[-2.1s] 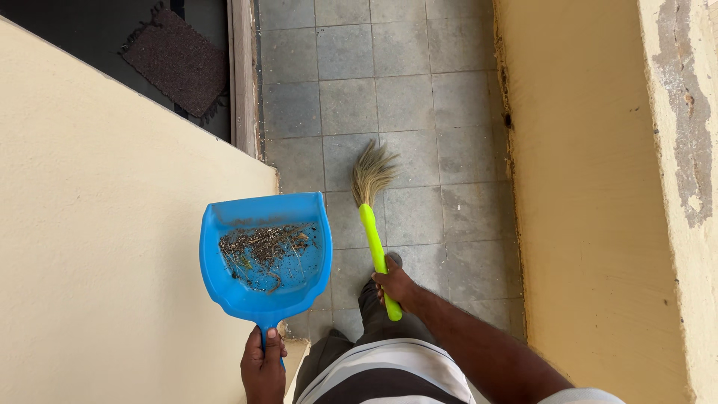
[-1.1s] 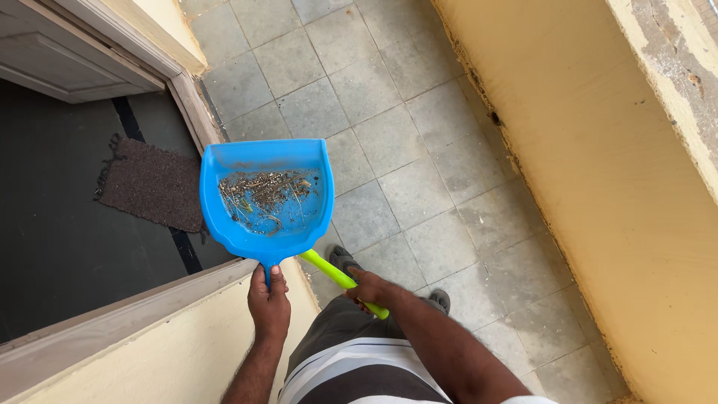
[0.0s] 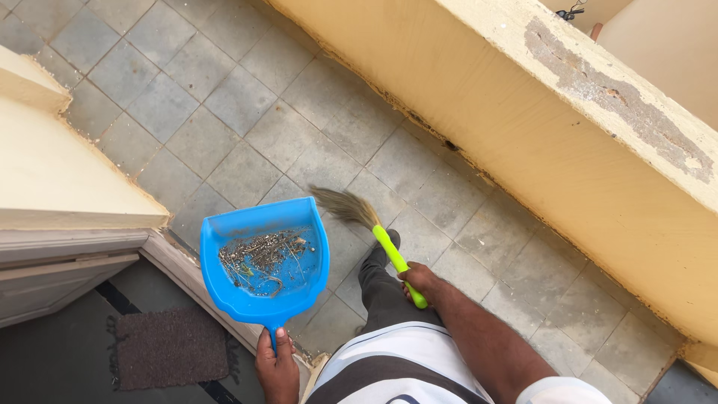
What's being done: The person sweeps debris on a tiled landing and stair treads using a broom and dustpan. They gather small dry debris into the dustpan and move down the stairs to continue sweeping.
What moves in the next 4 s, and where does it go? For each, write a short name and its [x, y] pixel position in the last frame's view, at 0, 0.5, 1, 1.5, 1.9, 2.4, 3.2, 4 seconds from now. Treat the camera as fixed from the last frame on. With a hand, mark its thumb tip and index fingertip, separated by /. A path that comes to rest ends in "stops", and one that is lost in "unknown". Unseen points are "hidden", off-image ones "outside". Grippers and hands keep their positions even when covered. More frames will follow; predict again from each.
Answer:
blue plastic dustpan: [266, 263] [333, 153] [372, 130] [365, 126] [386, 149] [495, 242] [602, 298] [704, 321]
grass broom with green handle: [379, 233] [418, 195] [412, 235] [354, 203] [418, 255] [452, 308] outside outside
left hand: [280, 326]/[288, 325] [315, 209]/[320, 212] [320, 159]/[327, 161] [310, 148]/[317, 150] [331, 165]/[337, 164] [442, 250]/[438, 249] [548, 294]/[538, 289] [652, 305]/[637, 300]
right hand: [399, 275]/[402, 266] [408, 248]/[410, 248] [382, 267]/[384, 267] [339, 243]/[338, 243] [376, 286]/[386, 282] [426, 337]/[434, 336] outside outside

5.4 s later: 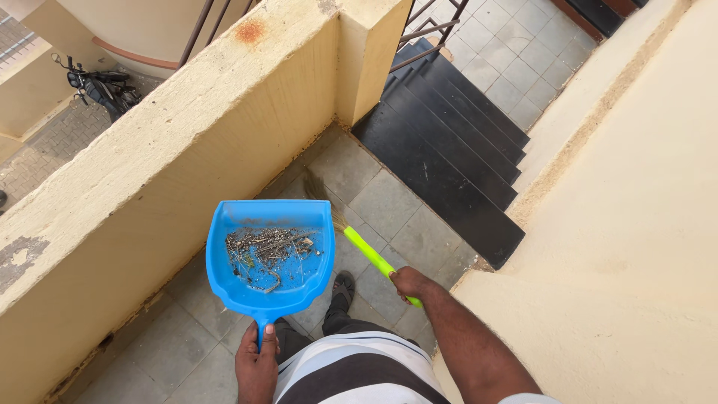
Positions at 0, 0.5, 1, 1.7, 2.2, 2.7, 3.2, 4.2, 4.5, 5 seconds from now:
blue plastic dustpan: [270, 259] [260, 265] [280, 244] [290, 233] [261, 267] [262, 308] [256, 392] outside outside outside
grass broom with green handle: [357, 239] [394, 237] [394, 228] [404, 176] [376, 163] [328, 218] [330, 206] [176, 327] [168, 359] [73, 364]
left hand: [270, 326]/[273, 317] [250, 330]/[255, 324] [285, 303]/[283, 295] [312, 281]/[314, 280] [301, 311]/[310, 311] [314, 340]/[321, 335] [314, 402]/[322, 392] outside outside outside
right hand: [388, 273]/[393, 287] [406, 281]/[408, 282] [426, 260]/[428, 250] [446, 199]/[441, 182] [425, 173]/[411, 154] [371, 221]/[362, 209] [378, 217]/[375, 207] [237, 315]/[227, 299] [201, 336]/[198, 327] [122, 322]/[99, 318]

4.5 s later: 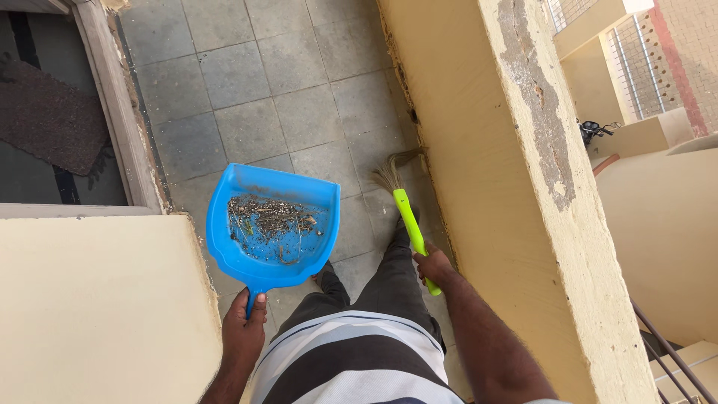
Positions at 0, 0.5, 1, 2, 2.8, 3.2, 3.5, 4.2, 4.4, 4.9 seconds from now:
blue plastic dustpan: [273, 227] [309, 185] [325, 220] outside outside outside outside outside outside outside
grass broom with green handle: [407, 215] [446, 149] [405, 128] [391, 257] [344, 247] [320, 294] [294, 369] [274, 384] [247, 328] [238, 269]
left hand: [263, 293]/[267, 292] [319, 250]/[322, 251] [360, 271]/[365, 270] outside outside outside outside outside outside outside
right hand: [413, 255]/[417, 249] [458, 202]/[468, 183] [424, 161]/[423, 159] [462, 243]/[448, 236] [387, 250]/[396, 250] [380, 256]/[369, 249] [330, 344]/[328, 339] [297, 381]/[289, 359] [286, 345]/[284, 318] [285, 302]/[282, 273]

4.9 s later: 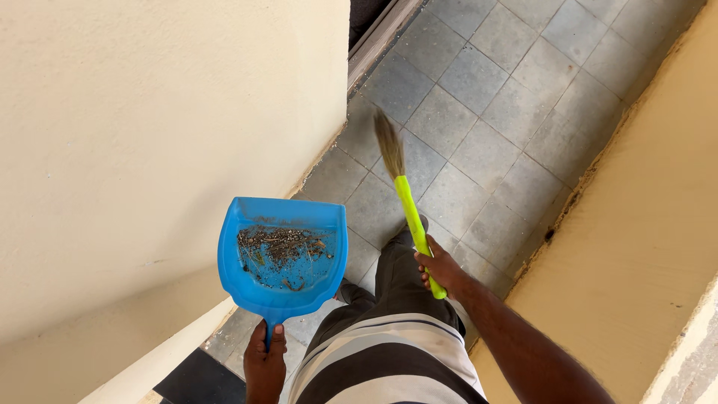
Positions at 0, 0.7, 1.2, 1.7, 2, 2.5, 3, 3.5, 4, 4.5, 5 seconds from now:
blue plastic dustpan: [283, 259] [345, 158] [386, 99] [475, 13] outside outside outside outside outside outside outside
grass broom with green handle: [407, 202] [413, 121] [467, 99] [538, 128] [545, 183] [491, 178] [573, 146] [565, 126] [574, 102] [671, 109] [657, 76]
left hand: [279, 323]/[283, 316] [338, 213]/[334, 212] [373, 147]/[367, 148] [442, 46]/[437, 58] outside outside outside outside outside/[569, 6] outside/[575, 12] outside
right hand: [416, 258]/[425, 237] [432, 171]/[430, 159] [468, 155]/[474, 142] [518, 171]/[529, 171] [491, 204]/[507, 217] [462, 169]/[459, 175] [520, 147]/[532, 168] [541, 140]/[544, 155] [584, 134]/[583, 137] [636, 140]/[645, 149] [635, 103]/[632, 108]

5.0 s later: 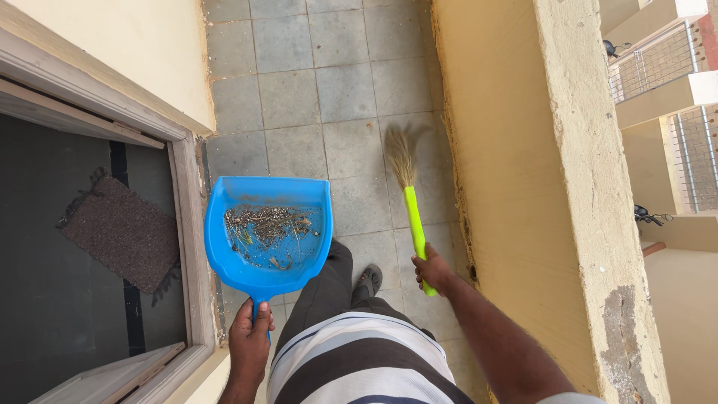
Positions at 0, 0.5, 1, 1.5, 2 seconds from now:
blue plastic dustpan: [268, 237] [245, 169] [212, 144] [213, 104] [240, 26]
grass broom with green handle: [412, 206] [356, 214] [331, 136] [369, 110] [336, 77]
left hand: [264, 300]/[274, 303] [238, 228]/[249, 232] [213, 201]/[225, 209] [226, 158]/[239, 167] [256, 75]/[268, 85]
right hand: [412, 258]/[416, 251] [385, 247]/[393, 235] [370, 193]/[372, 191] [392, 142]/[396, 146] [383, 93]/[385, 95]

